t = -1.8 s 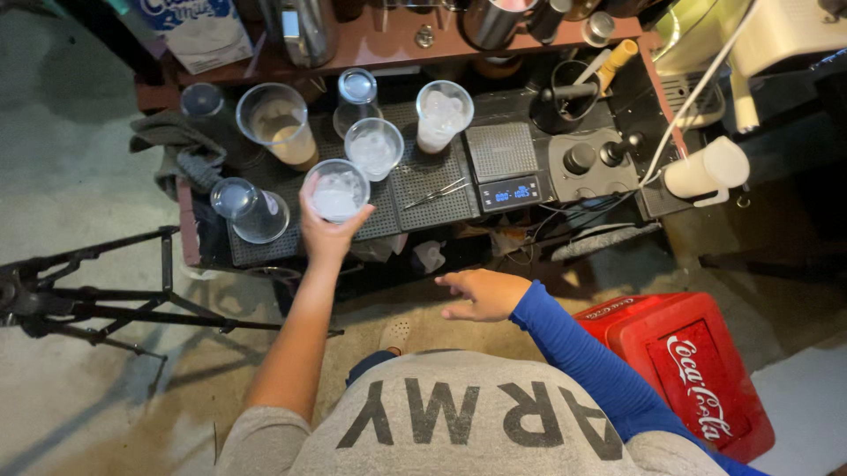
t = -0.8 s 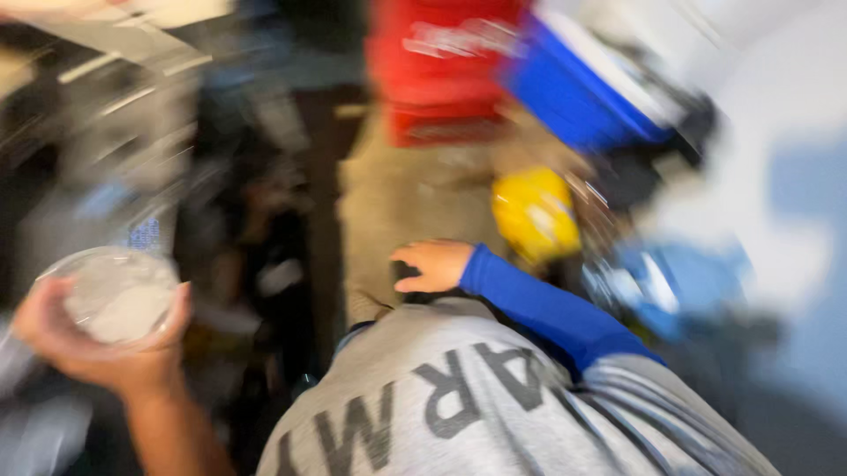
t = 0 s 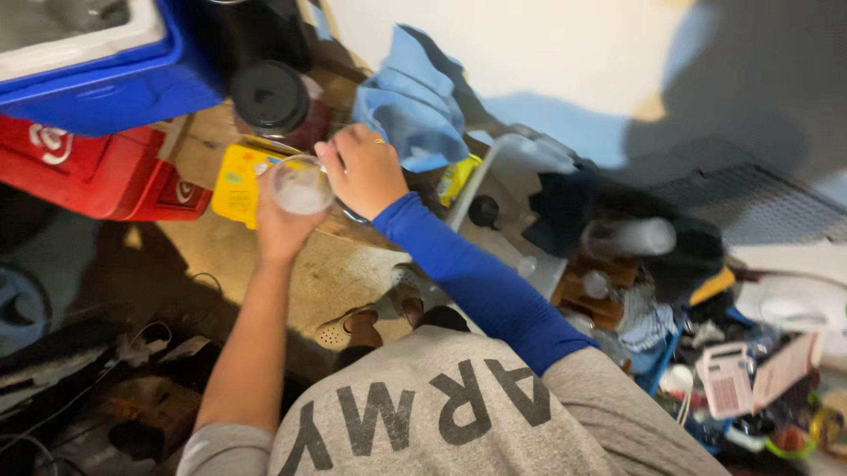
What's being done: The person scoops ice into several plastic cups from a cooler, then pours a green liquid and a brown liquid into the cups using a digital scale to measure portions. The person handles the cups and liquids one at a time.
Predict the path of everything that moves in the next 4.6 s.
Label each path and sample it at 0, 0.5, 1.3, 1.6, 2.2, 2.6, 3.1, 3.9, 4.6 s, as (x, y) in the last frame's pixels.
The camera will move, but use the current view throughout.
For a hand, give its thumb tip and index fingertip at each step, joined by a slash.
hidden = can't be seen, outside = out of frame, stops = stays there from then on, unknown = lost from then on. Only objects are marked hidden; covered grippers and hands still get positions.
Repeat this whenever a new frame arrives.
clear plastic cup with ice: (302, 186) (317, 185) (311, 183) (308, 185) outside outside outside outside outside
left hand: (328, 203)/(288, 162) (342, 202)/(310, 155) (329, 208)/(309, 156) (329, 213)/(308, 160) (107, 346)/outside outside outside outside outside
right hand: (326, 145)/(340, 151) (319, 134)/(322, 128) (328, 138)/(328, 139) (325, 134)/(332, 136) (43, 210)/(111, 223) outside outside outside outside

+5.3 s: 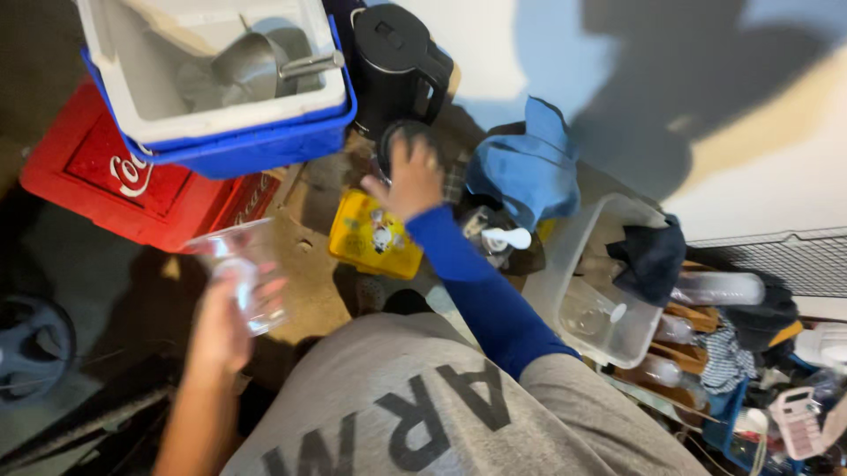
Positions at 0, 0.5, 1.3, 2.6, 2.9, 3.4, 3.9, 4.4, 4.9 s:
clear plastic cup with round sticker: (244, 275) (367, 191) (361, 188) (288, 220) (294, 215) (307, 214) (312, 205) (363, 168) (378, 142)
round black jar lid: (405, 148) (422, 150) (425, 149) (382, 230) stops
long black spoon: hidden hidden hidden hidden hidden hidden (428, 194) (441, 173) (398, 162)
left hand: (228, 276)/(255, 265) (346, 187)/(381, 184) (336, 178)/(381, 180) (283, 230)/(294, 205) (291, 225)/(300, 205) (303, 222)/(311, 197) (311, 223)/(309, 189) (366, 195)/(349, 145) (383, 173)/(373, 112)
right hand: (365, 182)/(401, 133) (396, 175)/(429, 124) (393, 172)/(444, 127) (422, 176)/(427, 171) (422, 167)/(426, 172) (410, 179)/(420, 178) (441, 217)/(434, 220) (452, 218)/(442, 217) (437, 216)/(435, 189)

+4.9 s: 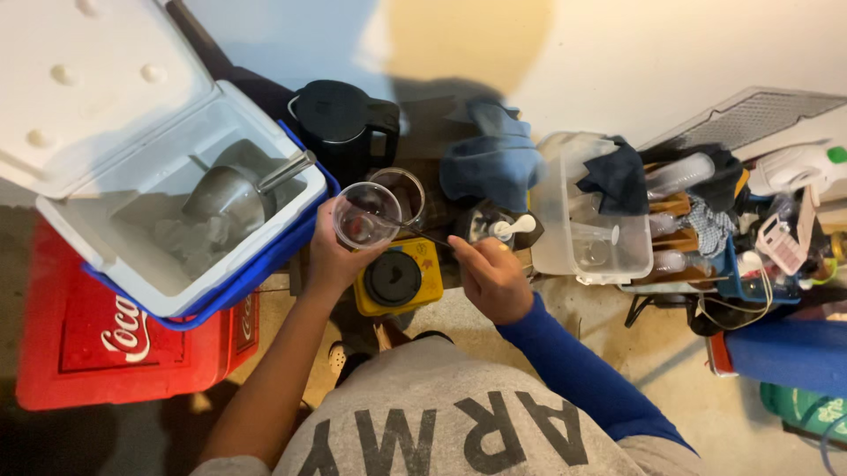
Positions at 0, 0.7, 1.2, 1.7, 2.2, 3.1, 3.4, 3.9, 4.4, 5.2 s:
clear plastic cup with round sticker: (365, 218) (362, 225) (328, 276) (322, 281) (353, 240) (361, 218) (346, 225) (313, 274) (336, 251) (376, 200)
long black spoon: (408, 231) (424, 196) (415, 201) (409, 205) (424, 219) (404, 220) (412, 185) (415, 208) (418, 226) (423, 197)
left hand: (387, 241)/(347, 196) (378, 252)/(345, 213) (346, 299)/(314, 265) (339, 302)/(305, 268) (368, 265)/(335, 229) (382, 243)/(347, 196) (366, 251)/(329, 215) (336, 295)/(295, 260) (356, 271)/(317, 240) (399, 223)/(361, 172)
right hand: (463, 254)/(453, 236) (459, 220)/(460, 223) (388, 209)/(393, 206) (413, 207)/(413, 209) (452, 242)/(443, 245) (452, 238)/(446, 242) (451, 207)/(452, 208) (381, 213)/(392, 208) (439, 241)/(430, 243) (482, 233)/(472, 227)

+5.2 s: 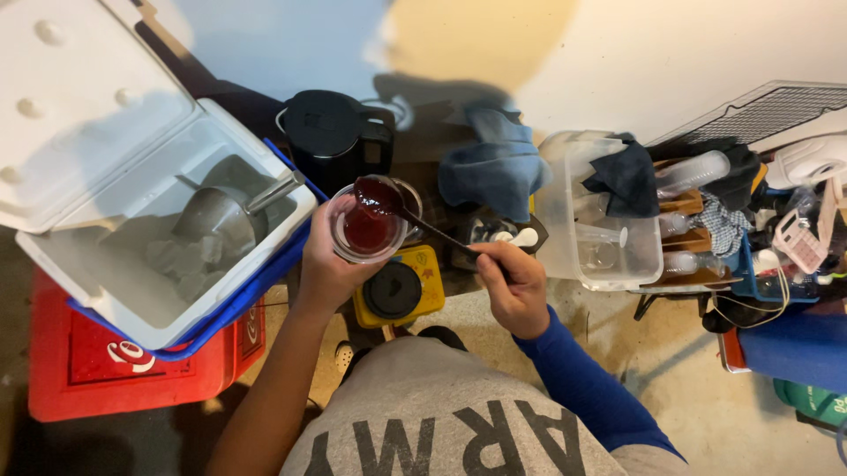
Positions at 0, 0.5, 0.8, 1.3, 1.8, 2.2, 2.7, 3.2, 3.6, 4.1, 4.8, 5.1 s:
clear plastic cup with round sticker: (368, 226) (354, 239) (360, 237) (335, 301) (305, 341) (280, 373) (171, 425) (109, 364) (126, 361) (110, 357) (13, 297) (102, 219)
round black jar lid: (392, 290) (392, 290) (392, 290) (392, 290) (391, 287) (383, 204) (380, 207) stops
long black spoon: (418, 222) (398, 238) (407, 232) hidden hidden hidden hidden hidden hidden hidden hidden hidden
metal ice scoop: (225, 219) (225, 219) (225, 219) (225, 219) (225, 219) (225, 219) (226, 228) (243, 184) (240, 228) (202, 219) (236, 181) (224, 149)
left hand: (393, 250)/(351, 197) (381, 261)/(338, 207) (383, 266)/(345, 214) (347, 332)/(319, 288) (323, 368)/(287, 324) (306, 393)/(253, 362) (220, 426)/(147, 423) (142, 395)/(103, 338) (151, 397)/(129, 333) (137, 392)/(119, 327) (58, 329)/outside (138, 261)/(50, 184)
right hand: (481, 260)/(471, 253) (460, 264)/(444, 274) (467, 260)/(453, 272) (400, 221)/(408, 203) (381, 317)/(382, 259) (365, 230)/(365, 178) (265, 214)/(262, 197) (286, 174)/(295, 170) (288, 218)/(296, 206) (254, 212)/(253, 194) (305, 187)/(316, 178) (309, 148)/(308, 127)

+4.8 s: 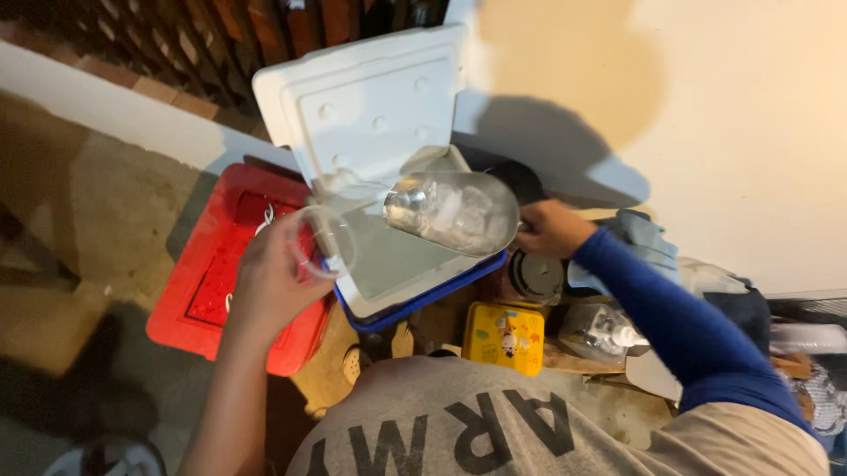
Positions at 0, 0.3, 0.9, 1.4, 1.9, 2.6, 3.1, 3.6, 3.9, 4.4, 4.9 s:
clear plastic cup with round sticker: (320, 243) (407, 213) (400, 201) (397, 213) (384, 210) (368, 210) (258, 290) outside outside outside outside
metal ice scoop: (457, 212) (491, 192) (504, 203) (471, 218) (494, 206) (518, 183) (386, 231) (517, 389) stops
left hand: (333, 277)/(306, 217) (408, 249)/(395, 179) (407, 238)/(387, 176) (404, 246)/(392, 181) (411, 240)/(377, 185) (395, 238)/(362, 184) (304, 316)/(244, 261) outside outside outside outside
right hand: (513, 234)/(519, 230) (563, 213)/(560, 196) (562, 226)/(555, 210) (527, 240)/(527, 231) (564, 229)/(554, 208) (586, 207)/(583, 197) (429, 235)/(439, 217) (427, 408)/(395, 381) outside/(446, 473) outside outside

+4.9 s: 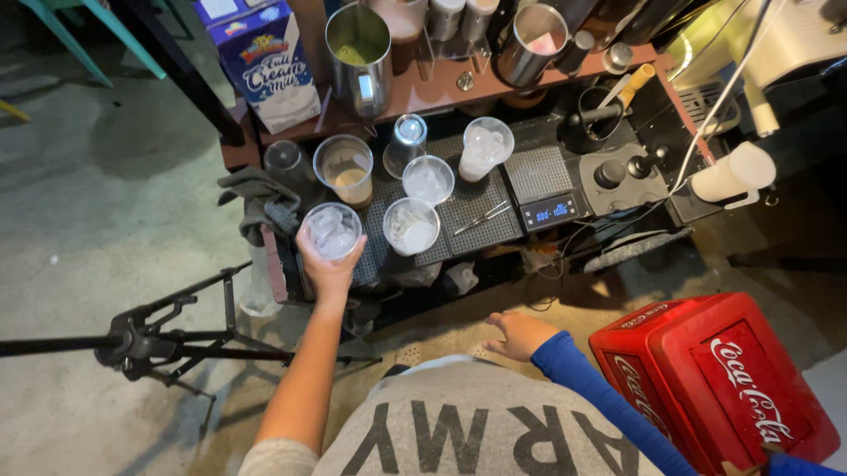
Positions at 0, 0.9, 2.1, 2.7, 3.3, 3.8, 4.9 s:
tall clear plastic cup with sticker: (406, 143) (426, 133) (447, 129) (444, 122) (450, 103) (622, 184) (829, 428)
clear plastic cup with ice: (427, 181) (427, 181) (434, 178) (412, 170) (411, 174) (411, 174) hidden
left hand: (365, 238)/(312, 219) (374, 316)/(370, 308) (456, 200)/(422, 152) (431, 188)/(395, 146) (432, 184)/(394, 126) (690, 234)/(698, 146) outside
right hand: (484, 344)/(491, 321) (423, 141)/(437, 101) (457, 140)/(473, 101) (453, 115)/(470, 82) (488, 69)/(496, 54) (683, 265)/(672, 247) outside

